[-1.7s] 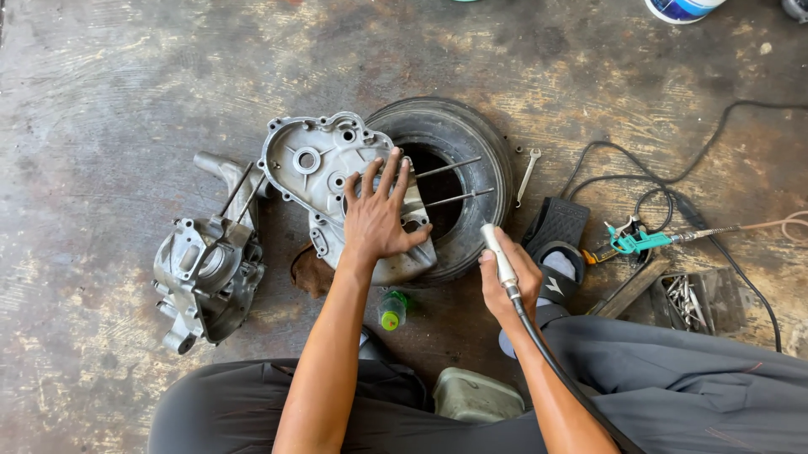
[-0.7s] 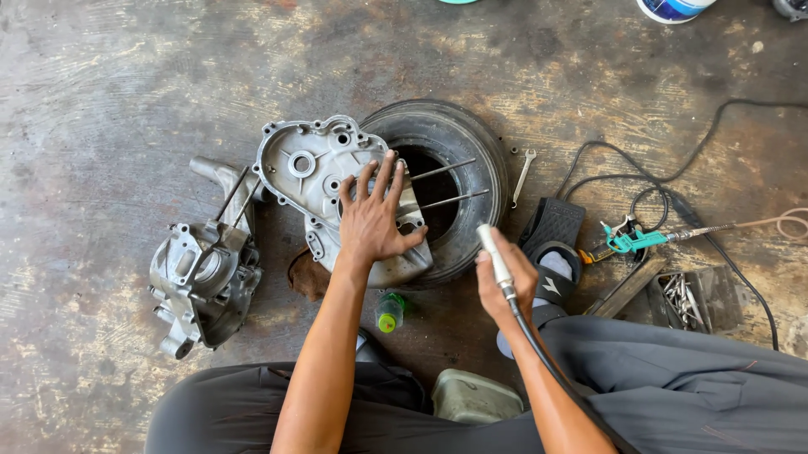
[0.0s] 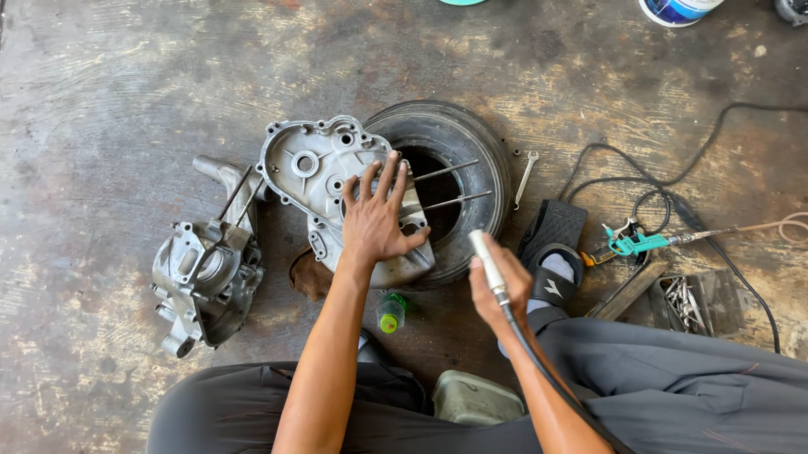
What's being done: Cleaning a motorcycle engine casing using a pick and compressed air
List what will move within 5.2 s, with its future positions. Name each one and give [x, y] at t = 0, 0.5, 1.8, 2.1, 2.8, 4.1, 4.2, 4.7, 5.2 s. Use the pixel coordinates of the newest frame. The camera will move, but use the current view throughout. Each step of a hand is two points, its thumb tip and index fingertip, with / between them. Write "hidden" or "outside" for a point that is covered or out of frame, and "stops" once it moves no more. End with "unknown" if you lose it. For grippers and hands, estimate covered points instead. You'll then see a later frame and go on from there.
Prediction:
silver rotary tool handpiece with thin bit and black flexible shaft: [489, 264] [494, 261] [487, 265] [530, 257] [504, 260] [480, 269] [494, 261] [485, 264] [475, 268]
left hand: [425, 231]/[403, 164] [424, 231]/[402, 165] [424, 231]/[403, 164] [433, 216]/[427, 201] [436, 211]/[429, 199] [379, 184]/[355, 157] stops
right hand: [476, 258]/[482, 232] [484, 257]/[491, 229] [472, 259]/[479, 234] [525, 250]/[531, 229] [494, 252]/[499, 230] [467, 265]/[473, 239] [483, 257]/[488, 233] [475, 261]/[478, 234] [460, 264]/[466, 240]

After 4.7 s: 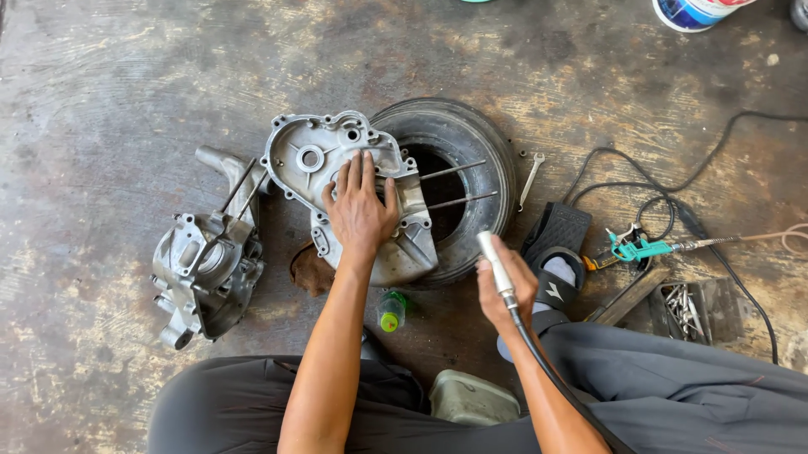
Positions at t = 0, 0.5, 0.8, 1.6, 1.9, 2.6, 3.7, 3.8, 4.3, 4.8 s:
silver rotary tool handpiece with thin bit and black flexible shaft: [496, 265] [486, 269] [480, 271] [492, 268] [492, 265] [485, 268] [476, 274] [484, 271] [487, 275] [493, 273]
left hand: [390, 180]/[366, 153] [391, 180]/[368, 153] [392, 180]/[368, 152] [393, 181]/[369, 153] [394, 180]/[370, 153] [394, 182]/[370, 155] [393, 184]/[372, 165] [420, 205]/[404, 211] [480, 244]/[484, 255] [490, 242]/[491, 249]
right hand: [486, 261]/[491, 235] [471, 264]/[477, 240] [466, 267]/[472, 243] [478, 262]/[484, 237] [479, 260]/[485, 236] [475, 263]/[480, 239] [463, 270]/[468, 245] [474, 265]/[479, 241] [470, 283]/[507, 248] [486, 291]/[500, 244]

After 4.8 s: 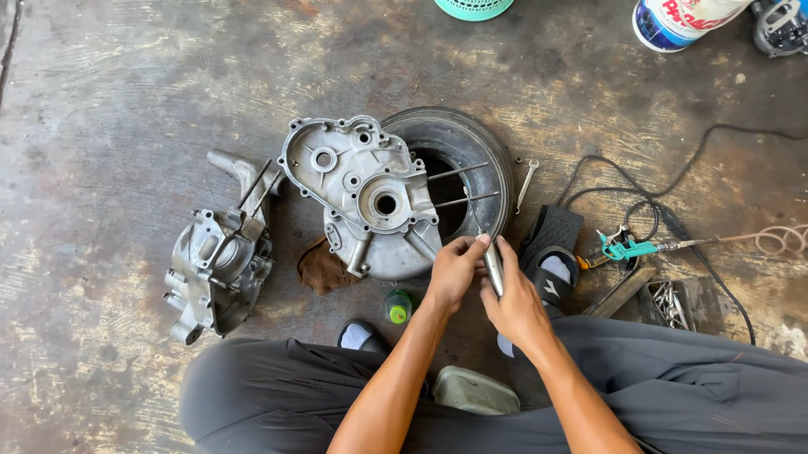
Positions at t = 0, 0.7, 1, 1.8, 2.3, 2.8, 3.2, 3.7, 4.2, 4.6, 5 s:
silver rotary tool handpiece with thin bit and black flexible shaft: [492, 266] [493, 266] [487, 266] [481, 267] [479, 268] [473, 270] stops
left hand: [489, 237]/[489, 245] [494, 239]/[505, 249] [490, 239]/[501, 252] [481, 242]/[493, 249] [478, 245]/[488, 250] [471, 247]/[480, 252] stops
right hand: [486, 282]/[499, 239] [490, 267]/[494, 235] [484, 267]/[488, 238] [479, 268]/[482, 236] [476, 269]/[479, 238] [471, 270]/[474, 239] [471, 271]/[473, 240] [468, 270]/[468, 239] stops

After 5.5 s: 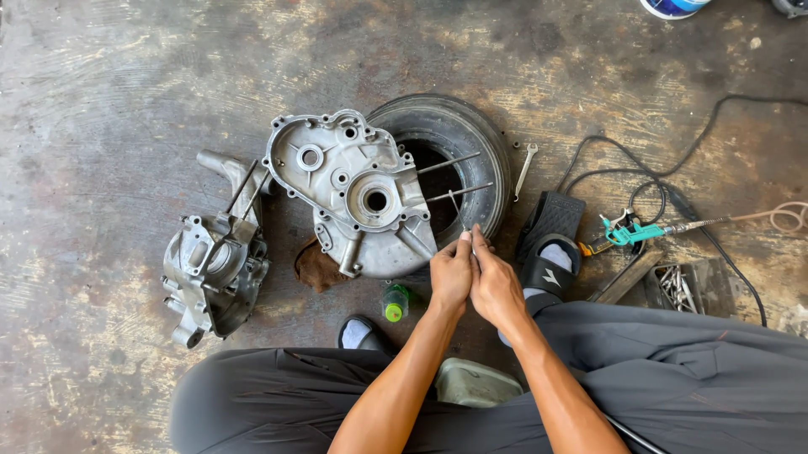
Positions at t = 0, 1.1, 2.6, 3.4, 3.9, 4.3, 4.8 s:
silver rotary tool handpiece with thin bit and black flexible shaft: [472, 259] [487, 255] [488, 255] [520, 230] [510, 236] stops
left hand: [472, 233]/[481, 238] [488, 232]/[496, 237] [487, 234]/[495, 237] [452, 208]/[436, 187] [433, 186]/[432, 191] stops
right hand: [472, 259]/[471, 227] [484, 254]/[485, 222] [485, 256]/[487, 224] [516, 238]/[527, 200] [504, 239]/[513, 204] stops

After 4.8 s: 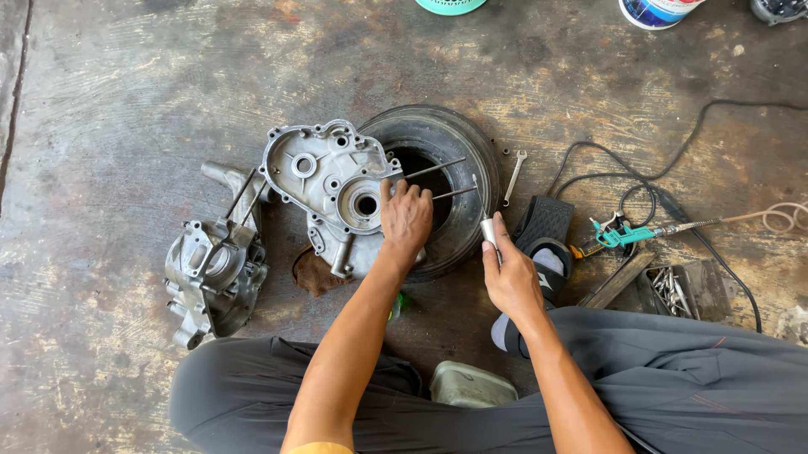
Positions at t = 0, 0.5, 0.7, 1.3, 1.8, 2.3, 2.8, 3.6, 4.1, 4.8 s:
silver rotary tool handpiece with thin bit and black flexible shaft: [492, 246] [483, 266] [485, 262] [484, 264] [482, 264] [480, 265] [478, 264] [474, 266] [468, 267] [465, 268]
left hand: [423, 198]/[423, 201] [486, 244]/[484, 255] [487, 241]/[486, 254] [485, 241]/[487, 253] [484, 242]/[487, 252] [482, 243]/[484, 253] [479, 242]/[483, 254] [473, 243]/[478, 258] [467, 244]/[472, 261] [463, 244]/[469, 261]
right hand: [487, 247]/[495, 214] [477, 267]/[482, 243] [480, 263]/[483, 240] [477, 263]/[481, 240] [477, 265]/[482, 240] [473, 265]/[478, 240] [472, 266]/[476, 240] [469, 268]/[472, 241] [465, 271]/[468, 244] [465, 274]/[466, 245]

